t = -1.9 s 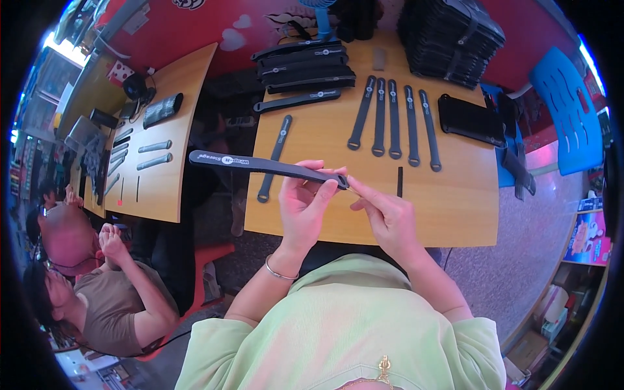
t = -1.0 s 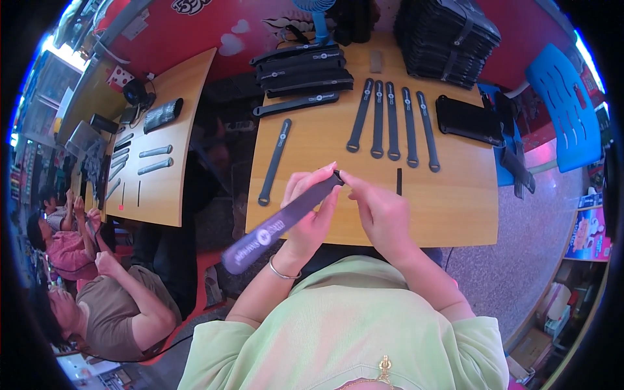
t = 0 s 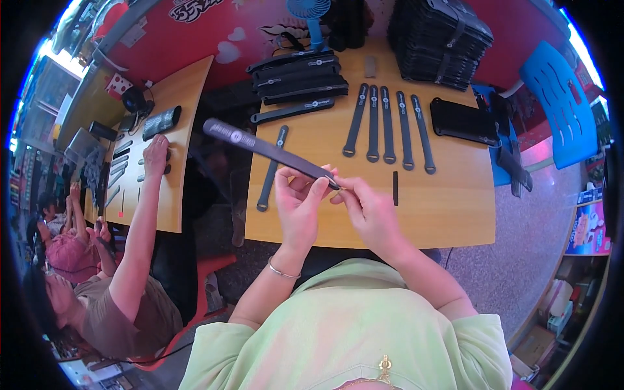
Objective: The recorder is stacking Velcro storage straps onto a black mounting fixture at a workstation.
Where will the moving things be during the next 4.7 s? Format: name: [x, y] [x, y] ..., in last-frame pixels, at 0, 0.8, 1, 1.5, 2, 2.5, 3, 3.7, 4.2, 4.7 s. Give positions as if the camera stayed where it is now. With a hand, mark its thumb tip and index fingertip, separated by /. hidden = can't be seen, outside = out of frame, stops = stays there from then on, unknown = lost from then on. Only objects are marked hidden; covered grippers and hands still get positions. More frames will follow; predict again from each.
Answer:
grey Velcro strap (layered bunch): [273, 152] [292, 132] [295, 131] [353, 186] [292, 170] [328, 174] [309, 209] [233, 194] [239, 193] [280, 176]
grey Velcro strap: hidden hidden hidden [373, 162] [316, 187] [353, 203] [425, 101] [312, 155] [309, 149] [313, 146]
thin wooden pick: [342, 191] [343, 188] [343, 188] [343, 188] [344, 188] hidden hidden [304, 179] [300, 167] [335, 186]
left hand: [326, 178]/[315, 167] [340, 184]/[330, 174] [345, 185]/[338, 183] [337, 212]/[327, 215] [312, 178]/[318, 166] [335, 193]/[343, 186] [292, 237]/[297, 239] [227, 201]/[256, 198] [239, 200]/[263, 195] [290, 185]/[304, 174]
right hand: [346, 190]/[343, 179] [345, 185]/[337, 181] [349, 188]/[342, 184] [386, 148]/[384, 138] [361, 197]/[354, 178] [340, 200]/[336, 185] [445, 88]/[438, 89] [314, 181]/[311, 168] [307, 176]/[308, 160] [324, 205]/[325, 174]

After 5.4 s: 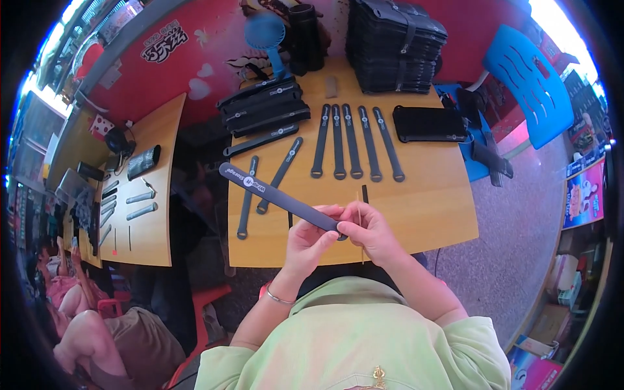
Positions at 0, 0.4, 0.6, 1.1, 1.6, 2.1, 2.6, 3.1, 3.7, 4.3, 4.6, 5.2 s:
grey Velcro strap (layered bunch): [285, 201] [258, 203] [254, 204] [252, 207] [259, 240] [263, 247] [278, 251] [265, 176] [288, 161] [293, 169] [283, 186] [284, 199]
grey Velcro strap: hidden hidden hidden hidden hidden hidden hidden hidden hidden hidden [340, 210] [311, 213]
thin wooden pick: [361, 229] [341, 215] [330, 216] [324, 217] [332, 220] [323, 213] [322, 205] [323, 210] [331, 213] [347, 208] [344, 211] [337, 219]
left hand: [337, 229]/[335, 205] [308, 212]/[306, 192] [307, 211]/[302, 191] [311, 212]/[303, 196] [318, 214]/[308, 202] [312, 209]/[300, 201] [316, 208]/[309, 200] [312, 199]/[302, 185] [326, 211]/[318, 209] [342, 214]/[341, 217] [340, 230]/[335, 235] [312, 203]/[317, 194]
right hand: [342, 222]/[342, 217] [349, 218]/[340, 203] [346, 223]/[333, 206] [342, 226]/[329, 210] [341, 226]/[331, 203] [328, 216]/[319, 191] [325, 208]/[323, 195] [328, 211]/[327, 204] [336, 214]/[332, 212] [352, 205]/[350, 203] [364, 193]/[359, 185] [352, 225]/[343, 210]

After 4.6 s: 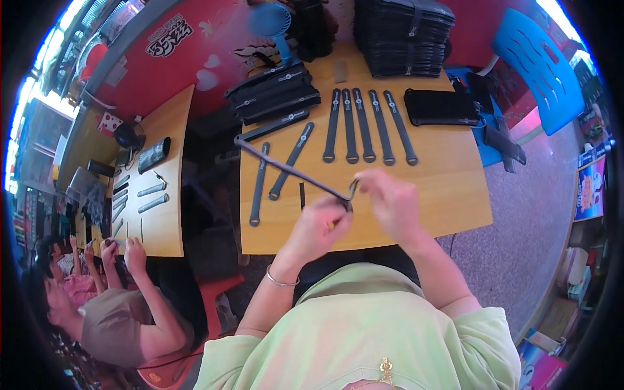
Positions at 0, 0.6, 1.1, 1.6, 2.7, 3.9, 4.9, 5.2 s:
grey Velcro strap (layered bunch): [293, 172] [294, 185] [352, 185] [391, 207] [319, 186] [293, 194] [295, 201] [302, 208]
grey Velcro strap: [351, 193] [321, 198] [383, 201] [444, 161] [442, 172] [438, 176] stops
thin wooden pick: [356, 195] [349, 203] hidden hidden hidden [364, 203] [366, 202] [381, 208]
left hand: [352, 215]/[347, 220] [323, 187]/[327, 179] [365, 204]/[374, 194] [386, 222]/[395, 228] [323, 191]/[338, 180] [340, 195]/[332, 183] [347, 196]/[334, 185] [346, 197]/[335, 185]
right hand: [375, 176]/[370, 168] [364, 209]/[354, 193] [367, 205]/[361, 196] [458, 140]/[452, 150] [420, 208]/[428, 181] [377, 206]/[365, 189] [370, 206]/[367, 191] [365, 204]/[373, 203]

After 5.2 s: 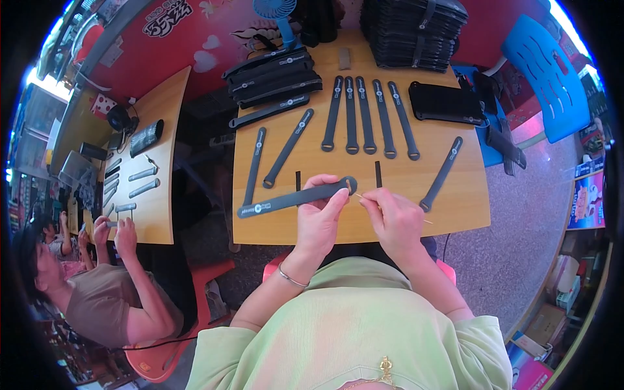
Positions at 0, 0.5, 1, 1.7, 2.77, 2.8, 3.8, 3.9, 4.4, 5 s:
grey Velcro strap (layered bunch): [298, 199] [295, 203] [295, 212] [288, 199] [290, 158] [291, 158] [304, 157] [303, 159] [329, 157] [326, 160]
thin wooden pick: [382, 204] [359, 200] [358, 200] [350, 189] hidden hidden [356, 195] [360, 192] [366, 212] [439, 129]
left hand: [345, 190]/[334, 176] [346, 192]/[333, 178] [347, 195]/[334, 181] [342, 190]/[333, 179] [349, 183]/[337, 180] [351, 184]/[341, 183] [348, 200]/[344, 201] [352, 202]/[346, 202] [356, 219]/[348, 220] [358, 213]/[357, 214]
right hand: [365, 198]/[374, 198] [364, 199]/[366, 200] [364, 198]/[367, 198] [361, 198]/[356, 182] [361, 190]/[358, 184] [362, 191]/[359, 184] [366, 195]/[362, 192] [366, 195]/[363, 192] [384, 210]/[380, 206] [443, 131]/[443, 128]

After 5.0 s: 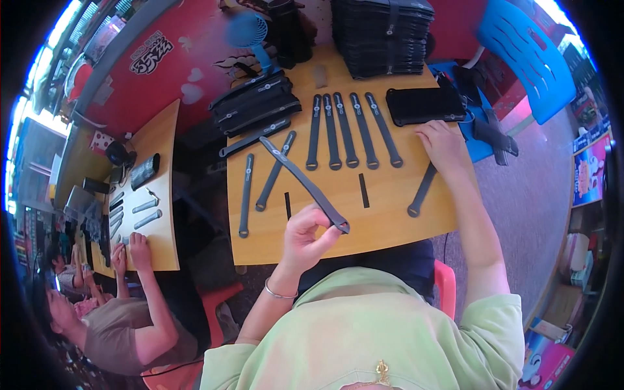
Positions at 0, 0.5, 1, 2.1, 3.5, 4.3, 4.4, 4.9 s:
grey Velcro strap (layered bunch): [304, 181] [328, 169] [321, 165] [356, 202] [334, 211] [318, 212] [319, 207] [322, 189]
grey Velcro strap: hidden hidden hidden hidden [492, 190] [384, 197] [383, 193] [387, 186]
left hand: [341, 227]/[340, 228] [362, 221]/[361, 222] [369, 208]/[358, 212] [363, 223]/[375, 224] [326, 232]/[334, 238] [291, 217]/[296, 215] [290, 213]/[293, 210] [285, 195]/[284, 189]
right hand: [424, 133]/[423, 131] [362, 233]/[353, 200] [374, 195]/[358, 188] [345, 228]/[338, 210] [510, 167]/[506, 153] [369, 200]/[360, 197] [368, 196]/[363, 194] [371, 177]/[375, 175]

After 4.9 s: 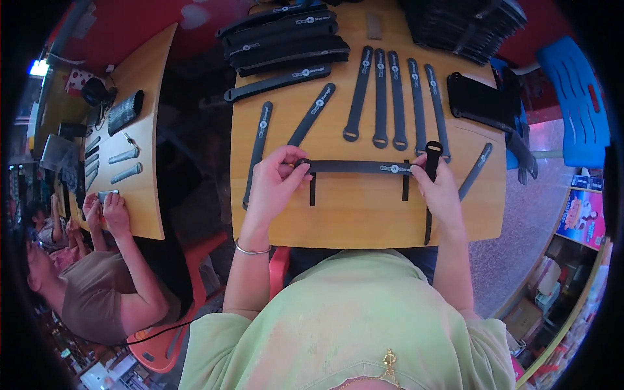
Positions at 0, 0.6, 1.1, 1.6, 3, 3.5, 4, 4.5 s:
grey Velcro strap: [430, 180] [427, 183] [427, 181] [428, 178] [424, 173] [364, 218] [362, 204] [359, 172]
left hand: [308, 164]/[308, 156] [305, 162]/[306, 157] [313, 166]/[309, 159] [314, 164]/[311, 159] [314, 162]/[308, 156] [360, 208]/[367, 186] [324, 201]/[319, 194] [306, 171]/[305, 164]
right hand: [415, 165]/[418, 163] [415, 163]/[417, 158] [416, 161]/[422, 159] [415, 162]/[422, 162] [414, 160]/[424, 154] [378, 212]/[373, 195] [413, 199]/[407, 187] [419, 169]/[417, 162]

